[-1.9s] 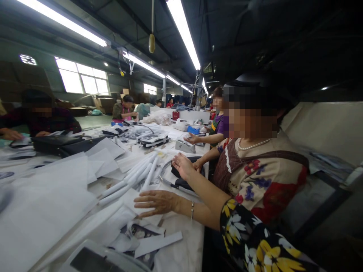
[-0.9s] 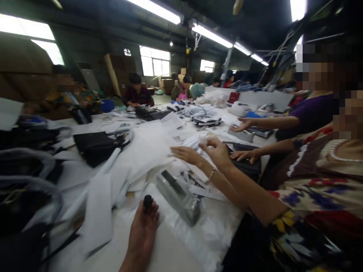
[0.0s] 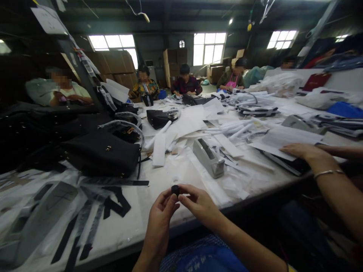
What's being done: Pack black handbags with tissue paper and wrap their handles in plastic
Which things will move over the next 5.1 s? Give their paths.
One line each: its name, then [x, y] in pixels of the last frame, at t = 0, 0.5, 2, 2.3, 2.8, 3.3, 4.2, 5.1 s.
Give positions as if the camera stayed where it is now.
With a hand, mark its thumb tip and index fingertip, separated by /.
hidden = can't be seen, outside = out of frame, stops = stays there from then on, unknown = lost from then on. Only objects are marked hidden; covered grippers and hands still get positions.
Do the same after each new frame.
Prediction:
black plastic tape spool core: [175, 190] [200, 179] [182, 192] [184, 194] [189, 195] [190, 196] [189, 200] [182, 191]
small roll of clear tape: [175, 180] [176, 179] [173, 182] [176, 182] [180, 187] [181, 192] [182, 195] [182, 183]
left hand: [176, 193]/[176, 188] [180, 184]/[173, 176] [169, 176]/[174, 178] [170, 178]/[176, 175] [185, 191]/[179, 179] [184, 199]/[181, 182] [185, 203]/[184, 186] [176, 193]/[179, 178]
right hand: [178, 196]/[174, 187] [201, 179]/[198, 178] [186, 195]/[180, 186] [185, 199]/[180, 189] [191, 200]/[186, 193] [192, 201]/[187, 193] [191, 208]/[186, 197] [180, 200]/[177, 187]

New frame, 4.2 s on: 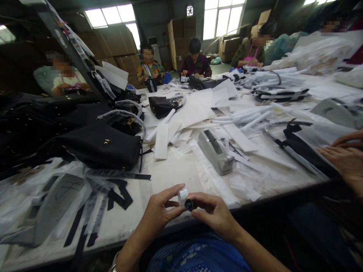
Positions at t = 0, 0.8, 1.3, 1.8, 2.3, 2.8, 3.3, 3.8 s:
black plastic tape spool core: [189, 204] [183, 191] [187, 186] [191, 179] [200, 177] [201, 182] [195, 189] [178, 189]
small roll of clear tape: [183, 196] [184, 181] [185, 179] [187, 176] [189, 174] [191, 179] [186, 185] [178, 189]
left hand: [186, 206]/[185, 186] [177, 190]/[181, 175] unknown
right hand: [192, 214]/[187, 200] [180, 200]/[178, 186] unknown

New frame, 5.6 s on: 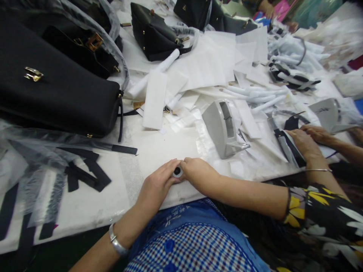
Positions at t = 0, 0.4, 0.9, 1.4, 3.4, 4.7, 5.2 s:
black plastic tape spool core: [178, 171] [179, 178] [191, 217] [214, 230] [238, 218] [262, 192] [268, 193]
small roll of clear tape: [178, 172] [178, 177] [194, 228] [216, 242] [239, 217] [258, 193] [265, 192]
left hand: [178, 178]/[182, 160] [176, 185]/[172, 162] [194, 249]/[190, 215] [215, 258]/[212, 228] [238, 215]/[227, 203] [259, 197]/[261, 189] [265, 201]/[270, 192]
right hand: [180, 174]/[181, 168] [184, 181]/[181, 168] [198, 238]/[193, 211] [230, 257]/[214, 223] [263, 241]/[234, 209] [257, 201]/[251, 176] [256, 199]/[262, 178]

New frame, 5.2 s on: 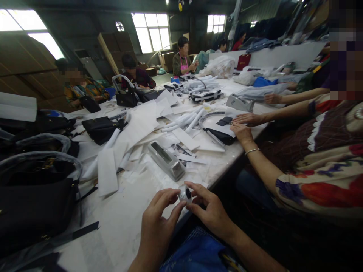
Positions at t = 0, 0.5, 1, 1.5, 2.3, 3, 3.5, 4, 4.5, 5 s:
black plastic tape spool core: [188, 193] [192, 198] [190, 199] [191, 220] [188, 231] [188, 238] [187, 245] [186, 247] [185, 252] [185, 253]
small roll of clear tape: [185, 194] [191, 199] [189, 200] [189, 222] [187, 234] [186, 241] [184, 248] [183, 250] [184, 257] [184, 257]
left hand: [182, 202]/[181, 193] [185, 205]/[186, 200] [183, 205]/[185, 201] [181, 225]/[183, 223] [178, 235]/[179, 232] [176, 238]/[177, 240] [179, 258]/[176, 244] [179, 265]/[175, 250] [175, 260]/[175, 257] [178, 268]/[174, 260]
right hand: [186, 204]/[185, 183] [192, 208]/[187, 188] [189, 209]/[184, 191] [190, 232]/[184, 210] [188, 245]/[182, 221] [187, 254]/[181, 226] [188, 265]/[178, 234] [187, 267]/[178, 238] [186, 271]/[176, 246] outside/[175, 249]

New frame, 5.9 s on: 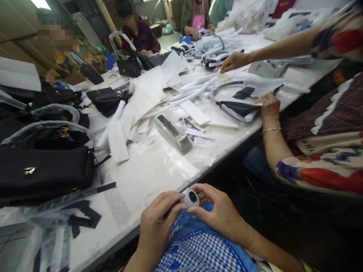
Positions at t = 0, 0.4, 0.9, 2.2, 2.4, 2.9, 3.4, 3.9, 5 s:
black plastic tape spool core: [193, 196] [195, 199] [196, 197] [195, 196] [193, 201] [192, 209] [193, 221] [190, 219] [190, 219]
small roll of clear tape: [191, 199] [192, 200] [193, 199] [191, 199] [190, 203] [189, 215] [190, 225] [187, 224] [187, 225]
left hand: [183, 204]/[186, 199] [182, 205]/[185, 204] [183, 201]/[184, 195] [181, 197]/[182, 184] [187, 213]/[189, 198] [187, 221]/[187, 208] [187, 238]/[183, 221] [177, 223]/[180, 221] [183, 229]/[183, 220]
right hand: [189, 211]/[190, 192] [190, 213]/[191, 191] [192, 210]/[192, 190] [194, 208]/[189, 188] [192, 215]/[187, 194] [192, 221]/[186, 204] [193, 239]/[185, 217] [190, 234]/[181, 216] [191, 235]/[183, 216]

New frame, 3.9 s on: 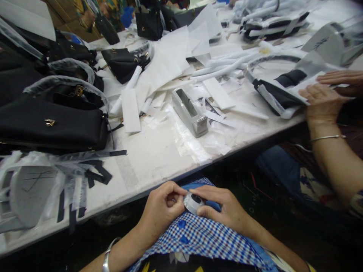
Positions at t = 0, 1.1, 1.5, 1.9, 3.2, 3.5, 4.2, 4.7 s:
black plastic tape spool core: [196, 199] [197, 199] [197, 204] [196, 202] [201, 191] [201, 192] [202, 181] [202, 123]
small roll of clear tape: [193, 202] [193, 204] [194, 208] [193, 207] [197, 191] [198, 193] [198, 183] [197, 124]
left hand: [183, 199]/[186, 198] [189, 206]/[189, 198] [189, 213]/[186, 202] [186, 206]/[187, 201] [185, 198]/[189, 197] [184, 197]/[189, 201] [175, 177]/[180, 173] [176, 170]/[179, 161]
right hand: [196, 213]/[188, 194] [196, 214]/[190, 195] [197, 219]/[189, 201] [196, 215]/[188, 199] [197, 201]/[200, 180] [198, 204]/[200, 181] [200, 193]/[199, 169] [199, 134]/[195, 115]

